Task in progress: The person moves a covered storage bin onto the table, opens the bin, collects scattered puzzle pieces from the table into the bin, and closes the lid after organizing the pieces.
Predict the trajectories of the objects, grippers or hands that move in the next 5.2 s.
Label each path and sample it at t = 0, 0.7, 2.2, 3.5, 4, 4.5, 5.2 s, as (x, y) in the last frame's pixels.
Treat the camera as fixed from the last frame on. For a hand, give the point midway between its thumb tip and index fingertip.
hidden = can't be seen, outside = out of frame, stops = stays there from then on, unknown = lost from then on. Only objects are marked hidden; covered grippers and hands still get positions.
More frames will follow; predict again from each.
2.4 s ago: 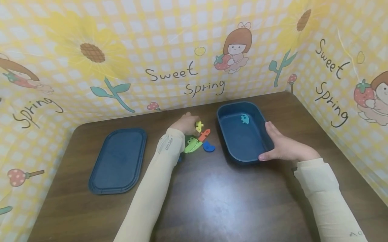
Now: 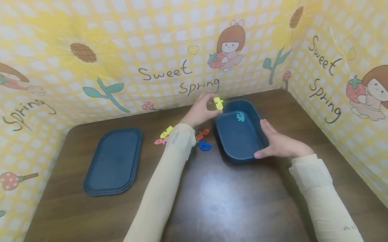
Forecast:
short yellow puzzle piece: (218, 104) (244, 94) hidden (230, 120) stops
left hand: (213, 104) (239, 95) (225, 116) (195, 96) (180, 113) (177, 123) (176, 124)

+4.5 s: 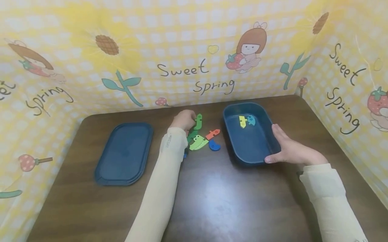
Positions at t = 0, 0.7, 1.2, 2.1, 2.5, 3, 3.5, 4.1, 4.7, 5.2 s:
curved green puzzle piece: (199, 122) (199, 122) (200, 119) (207, 113) (214, 111) (222, 109) (235, 103) (248, 99) (259, 97) (246, 113)
left hand: (189, 121) (188, 122) (190, 119) (195, 114) (202, 111) (211, 109) (223, 103) (236, 99) (246, 98) (234, 112)

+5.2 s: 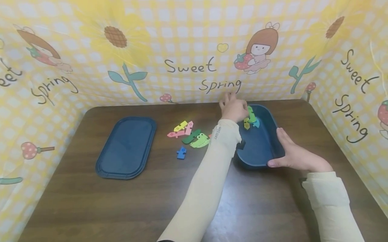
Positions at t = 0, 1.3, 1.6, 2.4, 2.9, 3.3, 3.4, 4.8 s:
curved green puzzle piece: (252, 115) (240, 127) stops
long yellow puzzle piece: (181, 126) (181, 126) (181, 126) (181, 126) (180, 124) (179, 124) (179, 123) (213, 109)
left hand: (239, 113) (243, 99) (235, 92) (178, 120) (171, 127) (170, 128) (169, 128) (202, 112)

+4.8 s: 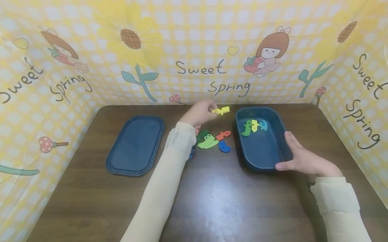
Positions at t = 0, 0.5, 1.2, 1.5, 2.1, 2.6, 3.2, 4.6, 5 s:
long yellow puzzle piece: (222, 110) (243, 107) (268, 111) (278, 111) (269, 123) (267, 133) (263, 135) stops
left hand: (210, 113) (230, 110) (254, 112) (264, 114) (256, 123) (255, 130) (259, 121) (185, 128) (187, 130)

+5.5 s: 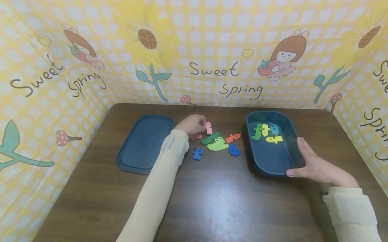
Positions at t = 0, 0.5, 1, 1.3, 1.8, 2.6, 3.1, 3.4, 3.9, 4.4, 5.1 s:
light pink puzzle piece: (209, 128) (217, 120) (246, 117) (255, 118) (270, 119) (296, 120) (294, 124) (289, 126) (283, 134) (280, 148) (280, 150)
left hand: (199, 129) (207, 121) (233, 119) (242, 119) (258, 119) (281, 121) (280, 125) (276, 126) (270, 131) (269, 143) (276, 134)

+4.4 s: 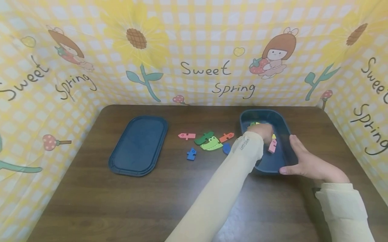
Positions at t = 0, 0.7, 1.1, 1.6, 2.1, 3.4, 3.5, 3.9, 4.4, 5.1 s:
long salmon pink puzzle piece: (187, 136) (187, 136) (187, 136) (187, 136) (187, 136) (186, 136) (187, 135) (191, 132) (196, 127) (218, 124)
left hand: (262, 141) (269, 133) (255, 121) (225, 119) (198, 126) (176, 137) (177, 136) (182, 132) (188, 127) (209, 124)

